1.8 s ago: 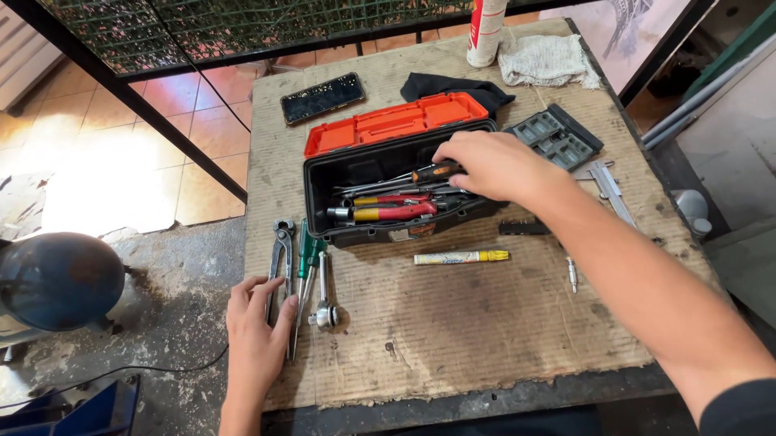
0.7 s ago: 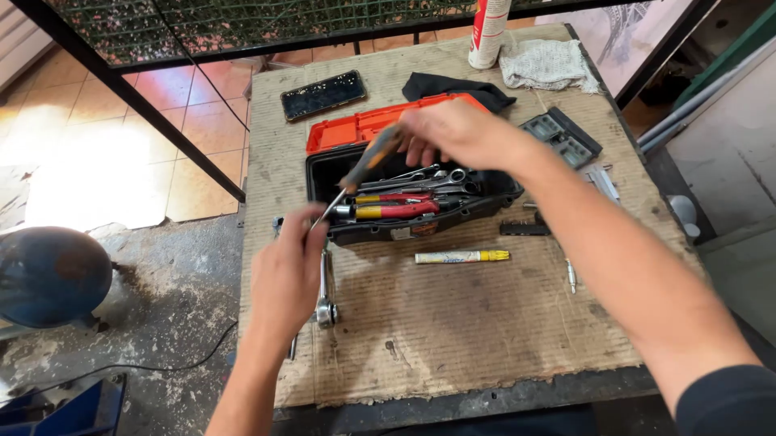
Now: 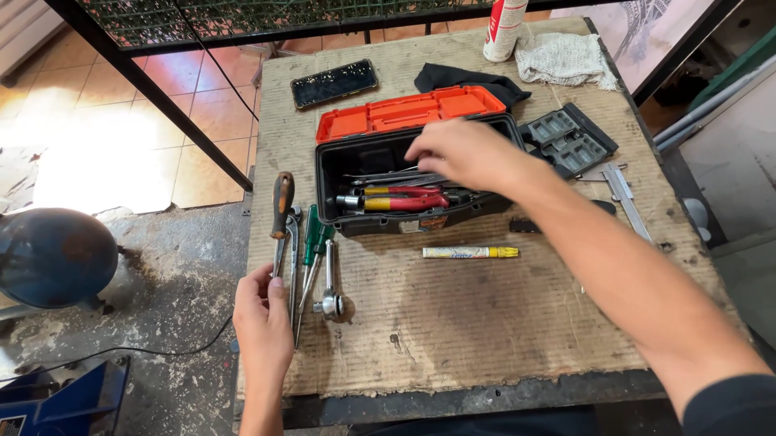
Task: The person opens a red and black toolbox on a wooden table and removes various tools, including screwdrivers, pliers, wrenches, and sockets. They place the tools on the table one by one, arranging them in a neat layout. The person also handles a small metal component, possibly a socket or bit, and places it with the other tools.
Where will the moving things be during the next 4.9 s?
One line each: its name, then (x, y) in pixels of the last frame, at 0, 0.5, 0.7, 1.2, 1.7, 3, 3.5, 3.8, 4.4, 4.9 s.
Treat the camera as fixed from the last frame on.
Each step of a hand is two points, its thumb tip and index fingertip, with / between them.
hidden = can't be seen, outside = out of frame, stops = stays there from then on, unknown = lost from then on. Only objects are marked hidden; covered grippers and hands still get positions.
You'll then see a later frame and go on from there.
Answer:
orange and black screwdriver: (280, 236) (297, 239) (302, 244) (301, 205) stops
slim metal socket bit: hidden (545, 201) (556, 231) (561, 254) stops
ratchet wrench: (330, 287) (330, 287) (330, 287) (330, 287) (450, 304) (439, 292) stops
yellow paint marker: (470, 252) (470, 252) (470, 252) (470, 252) (470, 252) (528, 198) (535, 184) stops
bunch of large silver wrenches: (400, 179) (400, 179) (400, 179) (400, 179) (400, 179) (400, 179) (450, 171) (443, 172) (429, 145) (448, 114)
left hand: (273, 282)/(269, 264) (301, 297)/(296, 267) (302, 298)/(300, 276) (353, 317)/(318, 289) (442, 341)/(433, 305) (407, 181)/(410, 170) (412, 179)/(414, 167) (410, 182)/(409, 172) (409, 178)/(404, 166) (424, 146)/(418, 137)
right hand: (422, 168)/(411, 160) (563, 216)/(562, 205) (569, 248)/(572, 243) (551, 287)/(552, 275) (495, 337)/(487, 301) (550, 181)/(543, 170) (482, 166)/(469, 160) (465, 184)/(464, 169) (437, 154)/(438, 139) (440, 140)/(438, 140)

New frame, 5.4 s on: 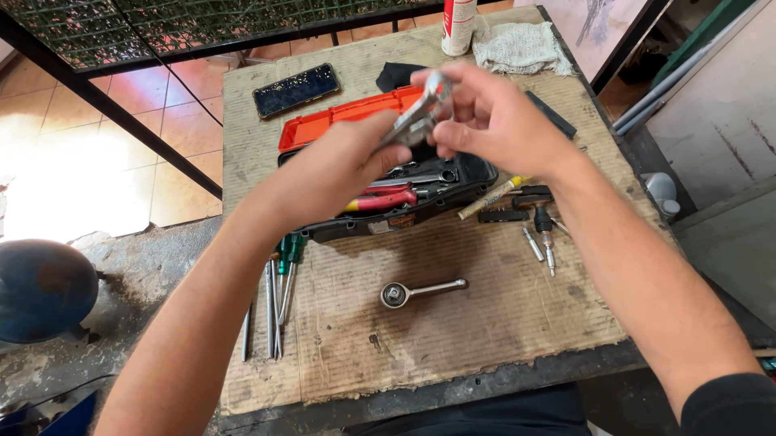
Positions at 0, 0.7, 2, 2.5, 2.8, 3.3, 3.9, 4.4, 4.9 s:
bunch of large silver wrenches: (410, 121) (413, 254) (387, 242) (388, 244) (390, 247) (396, 254) stops
bunch of steel wrenches: hidden (394, 181) (423, 180) (424, 185) (423, 177) (456, 210) (406, 238) (426, 234) (388, 243)
left hand: (406, 156)/(389, 160) (389, 276)/(406, 249) (386, 176)/(395, 171) (388, 187)/(404, 170) (396, 177)/(400, 169) (425, 212)/(416, 208) (383, 253)/(393, 243) (399, 250)/(422, 236) (379, 217)/(379, 187)
right hand: (432, 134)/(417, 88) (444, 259)/(443, 245) (442, 263)/(438, 262) (443, 258)/(438, 257) (447, 254)/(441, 255) (462, 237)/(464, 219) (460, 240)/(444, 221) (452, 248)/(442, 229) (453, 246)/(444, 233)

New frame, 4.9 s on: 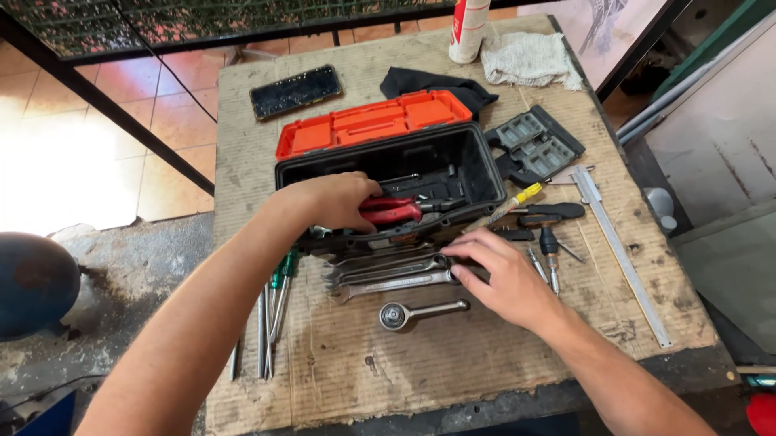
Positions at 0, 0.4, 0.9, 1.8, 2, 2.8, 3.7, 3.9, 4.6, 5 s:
red and yellow combination pliers: (386, 211) (386, 191) (282, 275) (208, 302) (208, 300) (178, 290) stops
dark-handled cutting pliers: hidden hidden (365, 221) (365, 221) (365, 221) (365, 221) (385, 208) (382, 191) (279, 365) (293, 401)
left hand: (376, 233)/(377, 200) (372, 220)/(368, 180) (302, 323)/(277, 270) (250, 315)/(211, 303) (256, 309)/(213, 296) (256, 323)/(211, 292) (378, 210)/(378, 197) (352, 194)/(353, 175) (268, 402)/(283, 381) (295, 422)/(287, 384)
right hand: (453, 267)/(444, 253) (455, 267)/(446, 252) (458, 267)/(449, 251) (456, 270)/(446, 253) (455, 270)/(444, 252) (457, 269)/(446, 253) (457, 229)/(448, 224) (460, 229)/(452, 224) (457, 241)/(451, 234) (460, 241)/(453, 233)

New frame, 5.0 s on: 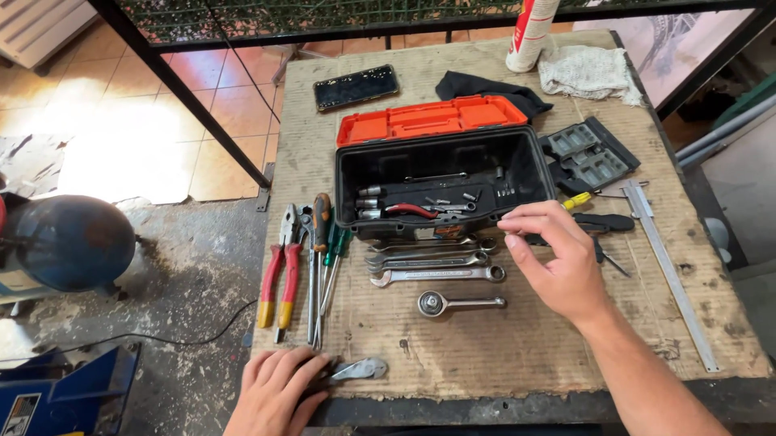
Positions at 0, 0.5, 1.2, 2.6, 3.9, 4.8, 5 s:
dark-handled cutting pliers: (330, 373) (329, 351) stops
red needle-nose pliers: (420, 212) (420, 212) (427, 201) (429, 205) (334, 318) (335, 331) (335, 331)
small combination wrench: (451, 207) (451, 207) (446, 198) (445, 211) (545, 259) (432, 276) (446, 266)
left hand: (329, 393)/(325, 356) (350, 376)/(348, 338) (425, 226)/(433, 187) (424, 228)/(431, 204) (335, 331)/(348, 316) (378, 314)/(384, 288) (376, 228)/(387, 219)
right hand: (511, 235)/(504, 227) (475, 196)/(463, 181) (447, 214)/(447, 188) (454, 221)/(455, 207) (549, 275)/(533, 268) (451, 270)/(432, 259) (468, 238)/(452, 235)

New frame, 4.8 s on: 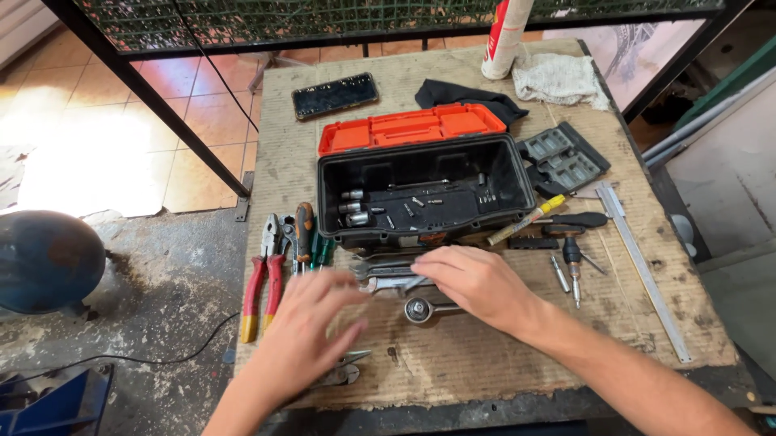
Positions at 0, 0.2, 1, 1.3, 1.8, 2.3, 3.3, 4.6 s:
dark-handled cutting pliers: (330, 378) (330, 378) (330, 378) (330, 378) (330, 378) (330, 378) (398, 398) (496, 367)
red needle-nose pliers: (335, 362) (335, 362) (335, 362) (335, 362) (335, 362) (310, 367) (393, 391) (514, 347)
small combination wrench: (416, 282) (430, 272) stops
tiny thin wrench: (418, 184) (418, 184) (433, 185) (432, 206) (428, 262) (423, 258) stops
left hand: (364, 323)/(369, 297) (359, 237)/(370, 228) (420, 188)/(421, 191) (431, 217)/(430, 208) (406, 273)/(407, 272) (290, 423)/(283, 356) (385, 418)/(372, 379) (279, 272)/(252, 252)
right hand: (435, 276)/(415, 265) (450, 244)/(435, 241) (459, 178)/(447, 181) (462, 180)/(451, 181) (467, 183)/(455, 187) (463, 189)/(453, 190) (422, 409)/(389, 375) (523, 380)/(519, 333)

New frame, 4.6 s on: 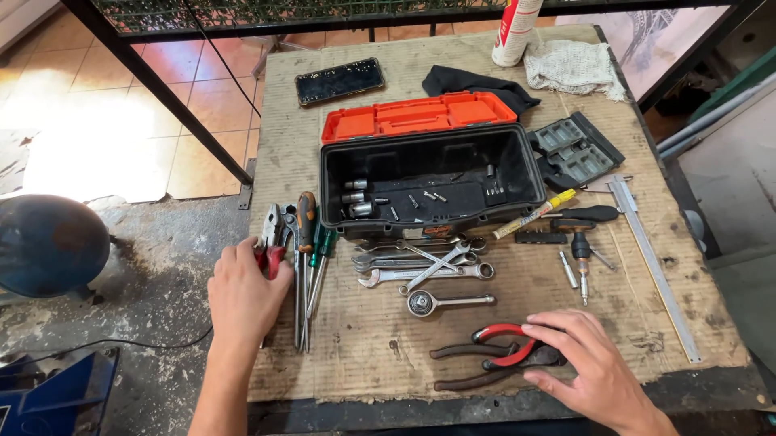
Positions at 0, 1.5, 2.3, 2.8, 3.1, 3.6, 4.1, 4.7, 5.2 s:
red and yellow combination pliers: (269, 251) (343, 374) stops
chrome socket: (355, 184) hidden hidden (416, 161) (495, 248) (548, 258) stops
chrome socket: (353, 197) hidden hidden hidden (472, 243) (487, 274) (529, 260) stops
left hand: (281, 260)/(255, 240) (366, 194)/(374, 191) (355, 198)/(370, 188) (411, 181)/(412, 156) (502, 267)/(490, 244) (497, 292)/(500, 270) (531, 273)/(536, 253) (446, 173)/(454, 170) (408, 214)/(405, 205)
right hand: (527, 375)/(524, 328) (485, 233)/(474, 221) (499, 221)/(492, 203) (510, 219)/(508, 197) (487, 287)/(503, 230) (548, 271)/(539, 253) (561, 279)/(556, 247) (567, 270)/(588, 273) (565, 262)/(565, 268)

